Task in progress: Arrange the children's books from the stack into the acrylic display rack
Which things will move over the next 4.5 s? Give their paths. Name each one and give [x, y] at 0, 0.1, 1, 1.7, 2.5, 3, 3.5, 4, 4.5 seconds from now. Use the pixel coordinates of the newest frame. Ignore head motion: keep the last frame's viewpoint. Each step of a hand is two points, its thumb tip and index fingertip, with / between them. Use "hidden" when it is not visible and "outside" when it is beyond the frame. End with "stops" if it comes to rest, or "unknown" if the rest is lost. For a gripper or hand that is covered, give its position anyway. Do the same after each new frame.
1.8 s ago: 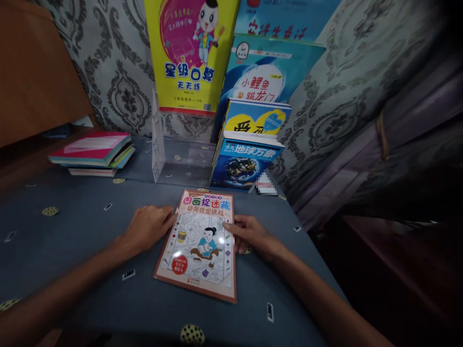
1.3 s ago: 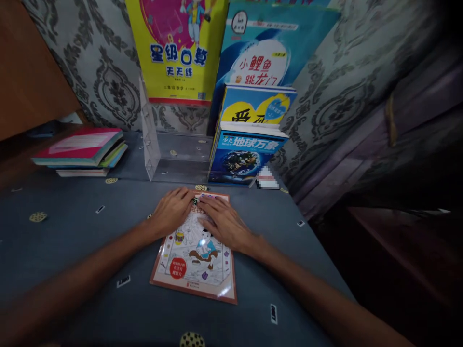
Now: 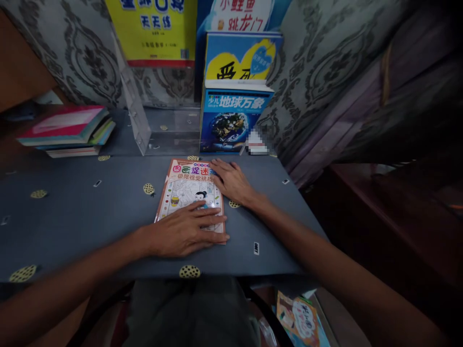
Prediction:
orange-bordered picture puzzle book: [192, 199] [192, 199] [172, 201] [173, 204] [176, 212] [192, 225] [193, 218] [195, 211] [201, 210]
left hand: [212, 245]/[227, 241] [212, 244]/[227, 241] [189, 211]/[173, 219] [186, 199]/[185, 183] [167, 183]/[166, 183] [180, 190]/[179, 186] [179, 189]/[178, 187] [180, 188]/[187, 183] [181, 187]/[187, 183]
right hand: [212, 176]/[207, 166] [213, 180]/[207, 170] [211, 208]/[207, 192] [196, 174]/[185, 168] [217, 192]/[208, 188] [202, 193]/[194, 188] [173, 280]/[159, 248] [206, 262]/[192, 233] [212, 205]/[202, 189]

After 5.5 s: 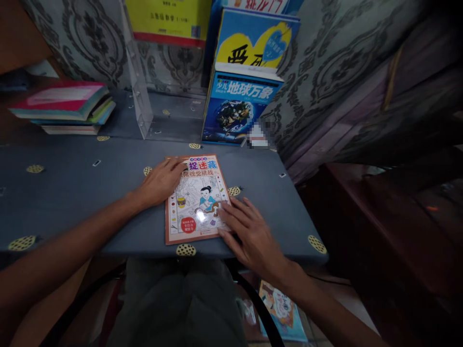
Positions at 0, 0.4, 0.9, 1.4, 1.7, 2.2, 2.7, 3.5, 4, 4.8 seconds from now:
orange-bordered picture puzzle book: [195, 195] [199, 192] [194, 195] [165, 190] [161, 189] [164, 182] [164, 183] [162, 185] [158, 186] [158, 176]
left hand: [181, 174]/[187, 170] [181, 173]/[187, 170] [180, 173]/[185, 171] [181, 158]/[180, 162] [203, 180]/[198, 170] [202, 175]/[201, 170] [202, 172]/[200, 173] [203, 177]/[201, 171] [191, 168]/[192, 164] [185, 158]/[180, 156]
right hand: [219, 230]/[210, 215] [172, 271]/[162, 245] [216, 218]/[209, 201] [172, 241]/[161, 232] [218, 159]/[212, 165] [224, 155]/[215, 152] [224, 155]/[216, 153] [219, 162]/[209, 164] [202, 168]/[196, 163] [190, 159]/[187, 153]

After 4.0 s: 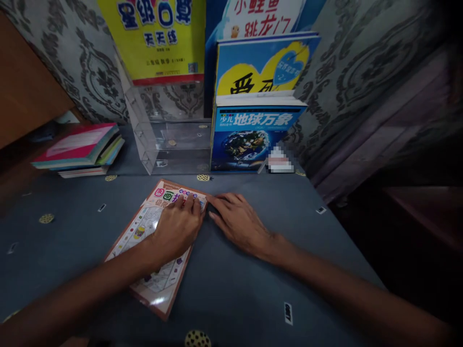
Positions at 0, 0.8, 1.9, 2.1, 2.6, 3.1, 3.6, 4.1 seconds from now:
orange-bordered picture puzzle book: [159, 238] [160, 223] [151, 228] [149, 230] [148, 228] [159, 225] [158, 227] [157, 220]
left hand: [198, 211]/[199, 203] [190, 198]/[186, 194] [157, 276]/[171, 263] [153, 276]/[171, 262] [156, 283]/[169, 266] [147, 216]/[146, 198] [143, 200]/[144, 198] [131, 196]/[137, 186]
right hand: [210, 211]/[203, 203] [197, 199]/[193, 190] [183, 262]/[169, 252] [178, 275]/[163, 270] [172, 299]/[160, 291] [170, 254]/[165, 231] [170, 242]/[167, 216] [181, 221]/[188, 187]

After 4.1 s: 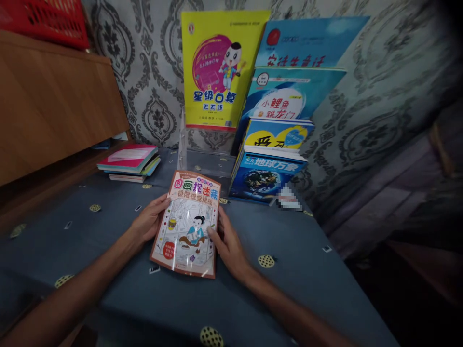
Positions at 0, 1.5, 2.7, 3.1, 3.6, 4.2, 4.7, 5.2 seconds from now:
orange-bordered picture puzzle book: [189, 224] [199, 225] [198, 219] [198, 210] [195, 175] [189, 181] [190, 180] [203, 109]
left hand: [174, 200]/[177, 195] [187, 232]/[195, 215] unknown
right hand: [209, 228]/[215, 204] [218, 240]/[217, 227] [226, 228]/[218, 219] [227, 219]/[219, 209] [222, 174]/[218, 168] [212, 173]/[212, 178] [216, 172]/[217, 180] [235, 105]/[238, 111]

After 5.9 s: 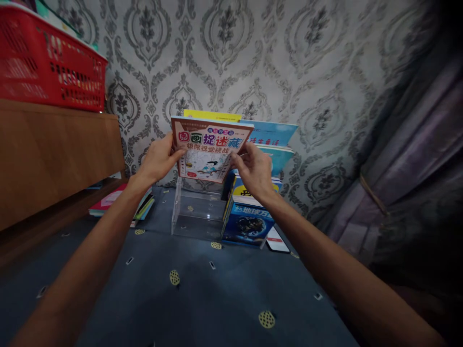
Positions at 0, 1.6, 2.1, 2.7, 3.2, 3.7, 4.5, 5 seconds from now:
orange-bordered picture puzzle book: [208, 155] [201, 157] [199, 155] [204, 163] [204, 170] stops
left hand: [183, 151]/[180, 142] [183, 151]/[179, 143] [182, 151]/[180, 144] [186, 156]/[184, 152] [186, 162]/[184, 159] [184, 164]/[183, 164] [182, 163]/[181, 166] [182, 165]/[181, 167]
right hand: [229, 153]/[234, 157] [223, 152]/[222, 152] [225, 151]/[220, 148] [222, 169]/[221, 150] [216, 183]/[214, 171] [211, 189]/[208, 179] stops

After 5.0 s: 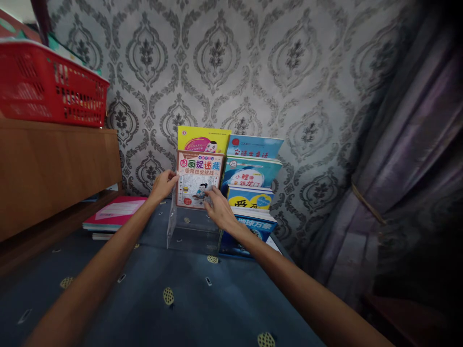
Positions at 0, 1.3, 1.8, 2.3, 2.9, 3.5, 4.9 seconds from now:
left hand: [178, 177]/[176, 179] [175, 177]/[175, 184] [176, 172]/[175, 180] [177, 174]/[175, 181] [175, 177]/[173, 183] [176, 184]/[175, 188] [112, 234]/[121, 228]
right hand: [205, 202]/[201, 191] [202, 205]/[198, 195] [201, 200]/[198, 191] [202, 199]/[198, 191] [198, 203]/[194, 195] [201, 211]/[196, 202] [189, 275]/[181, 273]

